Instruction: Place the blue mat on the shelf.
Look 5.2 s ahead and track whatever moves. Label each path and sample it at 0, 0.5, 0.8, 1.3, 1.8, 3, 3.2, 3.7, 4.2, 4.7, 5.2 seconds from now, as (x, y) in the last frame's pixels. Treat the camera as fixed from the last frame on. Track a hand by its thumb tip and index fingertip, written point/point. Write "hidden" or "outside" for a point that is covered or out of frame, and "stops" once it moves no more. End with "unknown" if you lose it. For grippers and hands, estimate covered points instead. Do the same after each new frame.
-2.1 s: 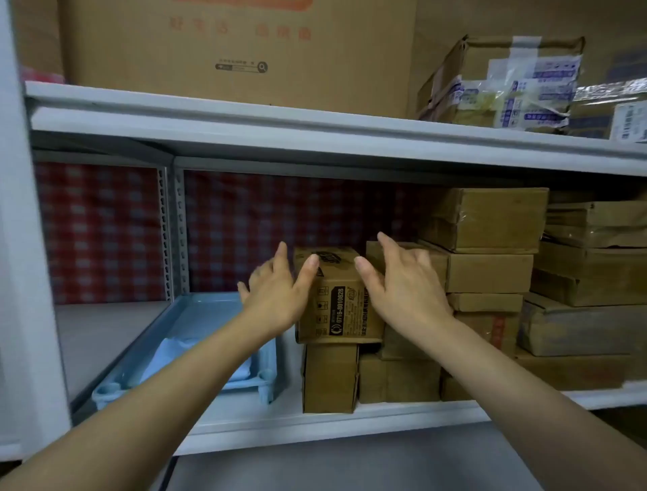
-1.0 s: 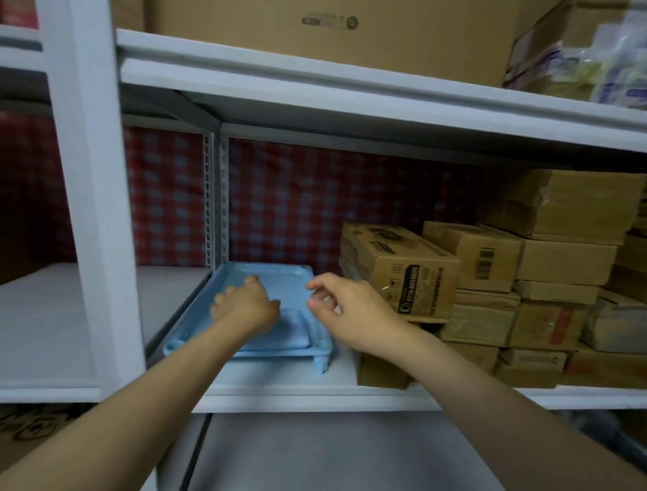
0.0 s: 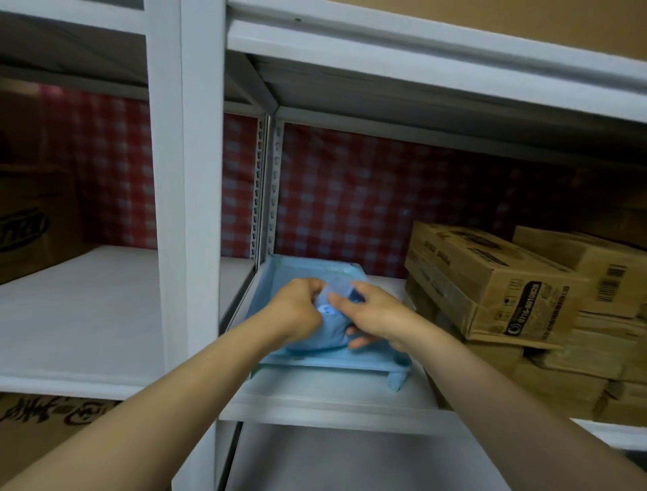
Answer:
blue and white mat: (330, 320) (320, 296) (327, 295) (342, 294) (335, 270) (319, 271) (316, 281) (326, 285) (334, 300) (324, 350) (323, 342)
left hand: (317, 315)/(331, 295) (284, 280)/(275, 250) (291, 267)/(281, 261) (358, 279)/(332, 255) (280, 235)/(276, 212) (296, 264)/(296, 243) (284, 284)/(287, 279) (294, 264)/(291, 258) (279, 306)/(295, 294) (285, 395)/(281, 378) (292, 347)/(241, 331)
right hand: (326, 293)/(334, 291) (352, 260)/(345, 264) (367, 245)/(355, 255) (366, 231)/(348, 229) (397, 208)/(398, 214) (337, 243)/(333, 244) (335, 283)/(335, 281) (356, 276)/(350, 272) (367, 301)/(367, 299) (359, 403)/(379, 386) (396, 384)/(411, 361)

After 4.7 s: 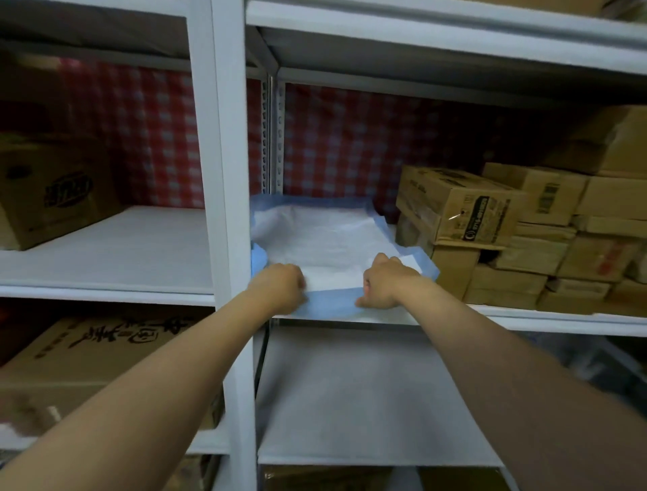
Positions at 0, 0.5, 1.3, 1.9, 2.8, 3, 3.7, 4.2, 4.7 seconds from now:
blue and white mat: (329, 253) (326, 254) (328, 255) (328, 259) (329, 266) (324, 272) (323, 266) (317, 257) (319, 259)
left hand: (302, 291)/(298, 283) (305, 263)/(265, 255) (285, 244)/(276, 239) (275, 232)/(265, 222) (293, 237)/(286, 231) (319, 236)/(311, 226) (315, 227)/(308, 220) (300, 211)/(295, 197) (303, 210)/(299, 195)
right hand: (356, 296)/(372, 288) (385, 287)/(398, 274) (381, 243)/(383, 236) (388, 232)/(388, 231) (377, 230)/(381, 221) (321, 243)/(331, 235) (330, 225)/(332, 222) (331, 213)/(337, 206) (340, 216)/(347, 207)

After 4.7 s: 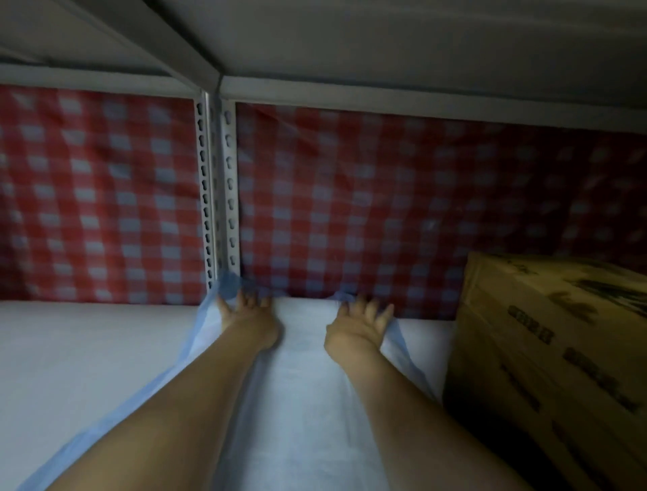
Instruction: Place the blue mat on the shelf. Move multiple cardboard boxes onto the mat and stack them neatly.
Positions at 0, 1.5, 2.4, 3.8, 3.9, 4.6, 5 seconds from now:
blue and white mat: (298, 405) outside hidden hidden hidden hidden hidden
cardboard box with black logos: (561, 349) (561, 349) (580, 364) (307, 265) (303, 276) (297, 317) (292, 366)
long cardboard box marked CP: (516, 440) (516, 440) (516, 440) (516, 440) (516, 440) (516, 440) (549, 452)
left hand: (269, 313)/(266, 284) outside unknown
right hand: (335, 322)/(347, 302) outside unknown

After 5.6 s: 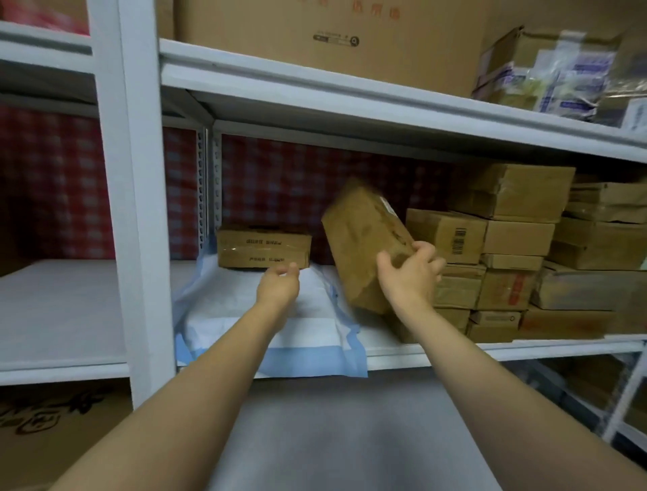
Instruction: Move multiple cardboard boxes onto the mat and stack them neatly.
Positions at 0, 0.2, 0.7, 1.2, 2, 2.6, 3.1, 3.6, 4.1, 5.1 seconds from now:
long cardboard box marked CP: (366, 246) (341, 233) (286, 260) (282, 254) (268, 256) stops
stained cardboard box with clear tape: (514, 191) (514, 191) (514, 191) (514, 191) (514, 191) (514, 191) (514, 191) (514, 191) (498, 178) (307, 197)
left hand: (291, 259)/(289, 267) (247, 238)/(248, 249) (203, 233)/(207, 232) (198, 217)/(210, 241) (218, 241)/(209, 254) (252, 232)/(255, 253) (359, 259)/(354, 251) (466, 183)/(457, 174) (496, 175)/(482, 154) (242, 207)/(261, 223)
right hand: (381, 252)/(414, 244) (397, 242)/(397, 250) (369, 243)/(346, 265) (347, 235)/(334, 255) (315, 247)/(315, 251) (337, 235)/(334, 231) (447, 235)/(454, 227) (559, 202)/(583, 189) (547, 183)/(556, 179) (350, 207)/(361, 211)

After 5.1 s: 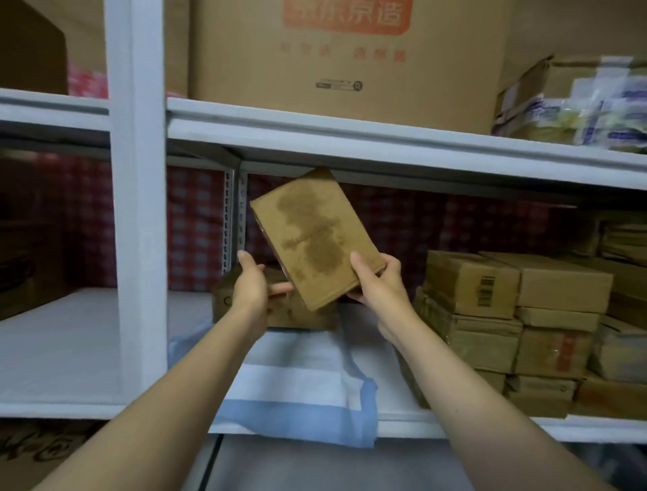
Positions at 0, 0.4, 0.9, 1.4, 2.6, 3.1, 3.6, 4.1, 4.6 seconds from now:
stained cardboard box with clear tape: (316, 238) (309, 273) (273, 316) (274, 319) (273, 327) (267, 330) stops
small cardboard box with barcode: (472, 283) (472, 283) (472, 283) (472, 283) (472, 283) (472, 283) (447, 275) (416, 249) (374, 282)
cardboard box with dark text stripe: (473, 334) (473, 334) (473, 334) (473, 334) (473, 334) (473, 334) (473, 334) (473, 334) (461, 322)
left hand: (241, 250)/(265, 265) (227, 274)/(253, 287) (197, 295)/(207, 305) (210, 299)/(211, 321) (213, 334)/(228, 307) (344, 290)/(347, 287) (417, 279)/(429, 291) (385, 244)/(373, 261) (390, 281)/(330, 274)
right hand: (353, 252)/(368, 256) (339, 282)/(368, 285) (309, 284)/(305, 305) (291, 328)/(302, 322) (301, 353)/(302, 310) (428, 281)/(460, 253) (436, 286)/(481, 261) (423, 292)/(466, 254) (451, 312)/(516, 307)

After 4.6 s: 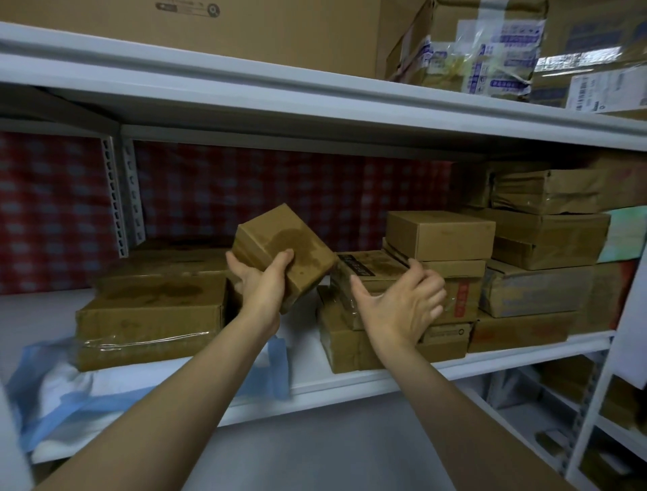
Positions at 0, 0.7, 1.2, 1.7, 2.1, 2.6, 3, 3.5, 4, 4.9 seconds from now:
small cardboard box with barcode: (284, 253) (284, 264) (180, 248) (142, 222) (170, 237) (162, 252) (166, 254) (163, 245) (148, 252) (144, 249)
cardboard box with dark text stripe: (369, 283) (359, 261) (266, 222) (257, 206) (225, 209) (182, 222) (187, 222) stops
left hand: (290, 249)/(228, 249) (292, 264)/(234, 242) (171, 247)/(110, 239) (141, 207)/(57, 219) (166, 212)/(97, 231) (140, 214)/(114, 219) (143, 214)/(108, 232) (110, 212)/(109, 223) (95, 228)/(99, 232) (285, 265)/(283, 256)
right hand: (355, 275)/(415, 262) (337, 293)/(390, 270) (262, 282)/(318, 225) (254, 224)/(305, 207) (229, 210)/(268, 195) (204, 220)/(206, 208) (217, 222)/(211, 204) (190, 210)/(190, 215) (159, 244)/(164, 226) (402, 248)/(428, 234)

